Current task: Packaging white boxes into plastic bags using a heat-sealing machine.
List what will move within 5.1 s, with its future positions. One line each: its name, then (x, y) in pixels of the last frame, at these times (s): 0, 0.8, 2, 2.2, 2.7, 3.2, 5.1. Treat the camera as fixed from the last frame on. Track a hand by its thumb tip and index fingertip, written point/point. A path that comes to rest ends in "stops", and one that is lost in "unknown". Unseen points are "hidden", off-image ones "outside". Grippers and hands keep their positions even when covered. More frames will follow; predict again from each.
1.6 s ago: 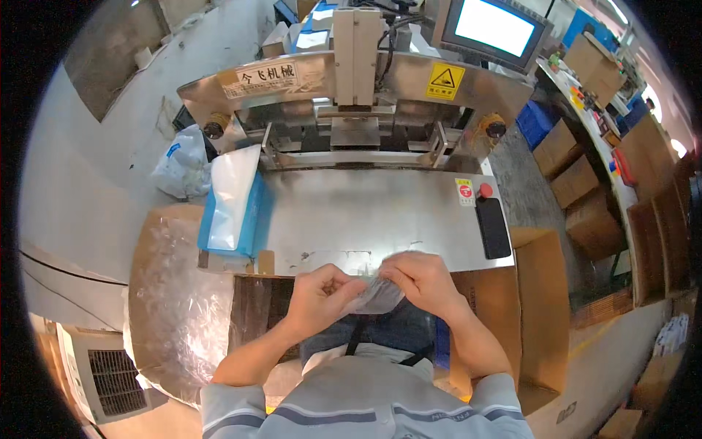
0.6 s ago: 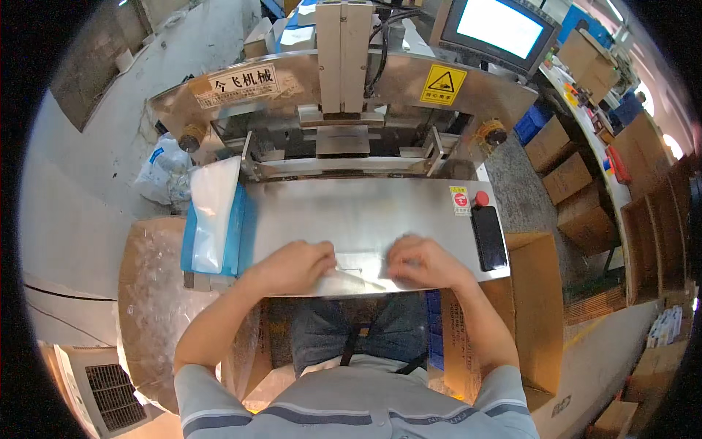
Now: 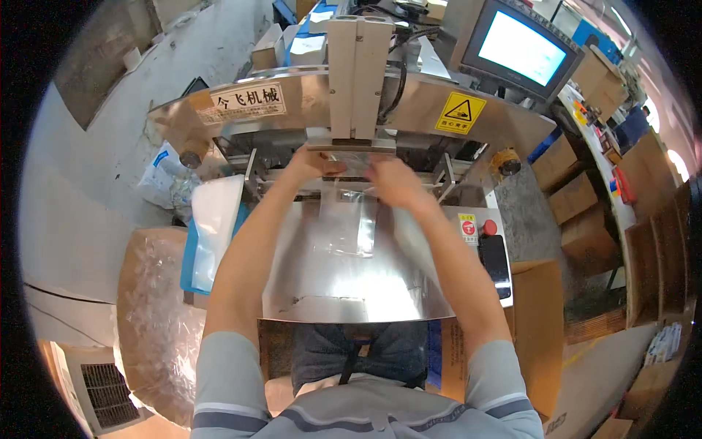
clear plastic bag: (351, 211) (356, 213) (358, 219) (358, 219) (356, 222) (420, 284) hidden
white tissue pack: hidden hidden (358, 215) (358, 215) (355, 220) (418, 289) hidden
left hand: (349, 168)/(343, 158) (378, 286)/(363, 259) (359, 275)/(323, 247) (347, 250)/(316, 228) (350, 222)/(339, 210) (379, 226)/(374, 205) (143, 273)/(150, 269)
right hand: (376, 177)/(379, 169) (368, 188)/(373, 165) (410, 232)/(417, 209) (407, 244)/(412, 222) (380, 219)/(390, 199) (432, 295)/(457, 252) (506, 358)/(509, 352)

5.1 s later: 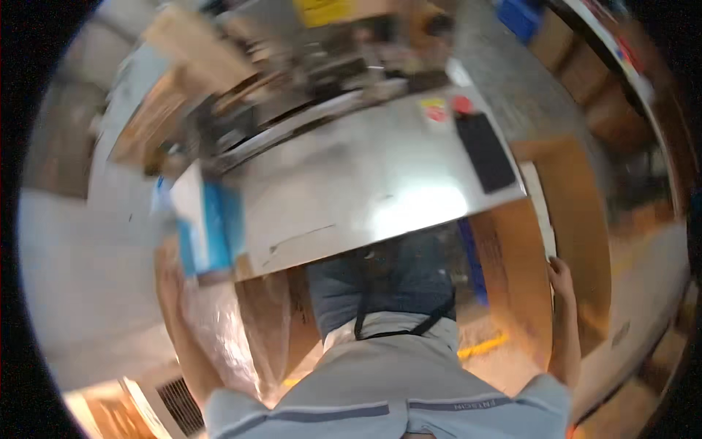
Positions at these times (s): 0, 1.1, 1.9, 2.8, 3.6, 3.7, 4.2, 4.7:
clear plastic bag: hidden (203, 261) (365, 290) (352, 280) (318, 131) (311, 154) (319, 151) (316, 148)
left hand: (171, 277)/(178, 273) (195, 281)/(197, 273) (356, 283)/(351, 291) (335, 286)/(338, 280) (298, 110)/(297, 105) (296, 112)/(292, 108) (356, 212)/(327, 187) (355, 217)/(330, 194)
right hand: (549, 268)/(554, 260) (481, 162)/(515, 146) (375, 273)/(385, 266) (381, 305)/(383, 297) (328, 93)/(335, 94) (316, 116)/(321, 111) (318, 124)/(316, 101) (311, 113)/(311, 95)

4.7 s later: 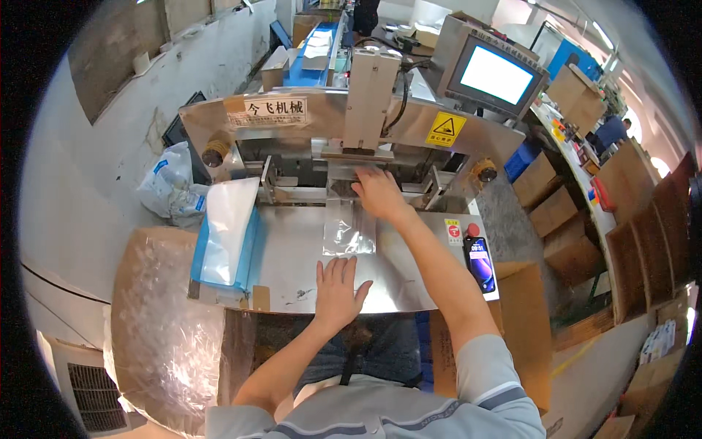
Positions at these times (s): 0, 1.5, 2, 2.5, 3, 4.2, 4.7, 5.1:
clear plastic bag: (350, 217) (358, 219) (407, 279) (534, 370) (470, 400) (470, 404) (497, 394) hidden
white tissue pack: hidden (358, 216) (406, 281) (534, 370) (470, 400) (470, 404) (497, 394) hidden
left hand: (372, 286)/(356, 261) (343, 211)/(333, 208) (327, 191)/(330, 196) (322, 207)/(320, 204) (328, 255)/(325, 247) (151, 239)/(146, 233) unknown
right hand: (360, 187)/(363, 171) (371, 210)/(381, 204) (414, 287)/(427, 251) (527, 379)/(543, 366) (467, 412)/(470, 402) (461, 399)/(467, 393) (491, 353)/(494, 351) (516, 370)/(520, 365)

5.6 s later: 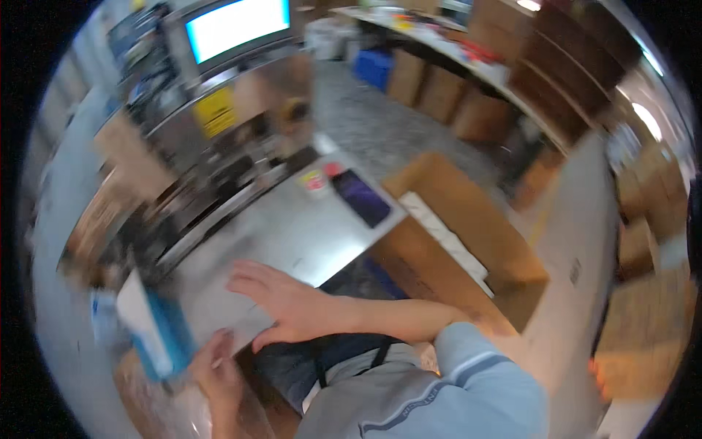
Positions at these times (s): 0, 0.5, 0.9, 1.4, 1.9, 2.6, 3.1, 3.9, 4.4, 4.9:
clear plastic bag: (223, 349) (303, 336) (317, 327) (312, 337) (287, 311) (229, 233) (227, 242) (225, 237) (223, 244) (223, 244)
left hand: (224, 342)/(224, 331) (294, 345)/(291, 345) (299, 337)/(297, 329) (291, 330)/(294, 335) (274, 320)/(271, 315) (203, 211)/(203, 212) (277, 284)/(250, 270) (266, 285)/(229, 275) (255, 286)/(216, 282) (222, 263)/(200, 264)
right hand: (263, 330)/(250, 294) (295, 326)/(296, 324) (307, 316)/(316, 311) (303, 308)/(303, 302) (302, 306)/(303, 301) (234, 190)/(236, 189) (223, 220)/(214, 198) (211, 205)/(210, 186) (222, 202)/(224, 183) (251, 221)/(258, 209)

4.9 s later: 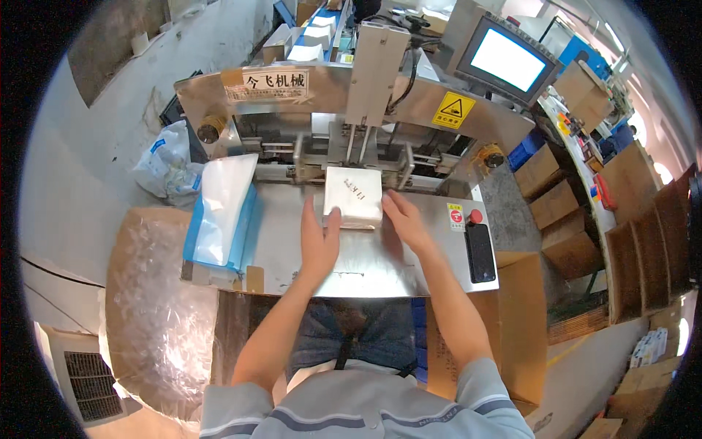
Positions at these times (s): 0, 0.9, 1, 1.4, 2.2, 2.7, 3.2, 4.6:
clear plastic bag: (353, 200) (419, 271) (466, 285) (536, 340) (475, 379) (493, 381) hidden hidden
white tissue pack: (353, 198) (418, 274) (466, 288) (537, 340) (475, 379) (493, 381) hidden hidden
left hand: (342, 214)/(315, 197) (327, 163)/(329, 169) (347, 170)/(347, 174) (368, 186)/(357, 177) (337, 193)/(328, 180) (232, 181)/(223, 170) (214, 185)/(199, 191) (352, 295)/(347, 293)
right hand: (388, 200)/(392, 193) (437, 285)/(455, 244) (474, 303)/(497, 266) (533, 353)/(560, 335) (480, 384)/(480, 383) (469, 375)/(471, 374) (505, 333)/(507, 325) (386, 309)/(390, 305)

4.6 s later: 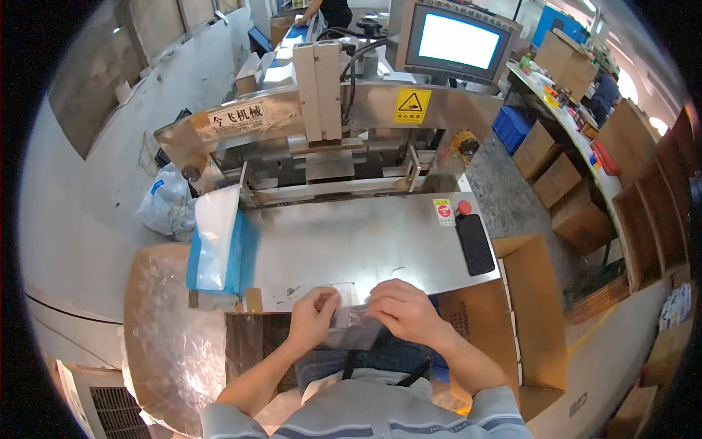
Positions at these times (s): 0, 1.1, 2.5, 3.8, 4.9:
clear plastic bag: (351, 326) (327, 216) (339, 206) (333, 212) (425, 284)
white tissue pack: hidden hidden hidden (333, 209) (425, 285)
left hand: (345, 304)/(341, 303) (323, 178)/(320, 180) (354, 267)/(334, 244) (319, 205)/(302, 202) (386, 221)/(379, 199)
right hand: (375, 314)/(378, 309) (363, 180)/(367, 183) (343, 173)/(343, 159) (356, 207)/(365, 194) (444, 292)/(461, 262)

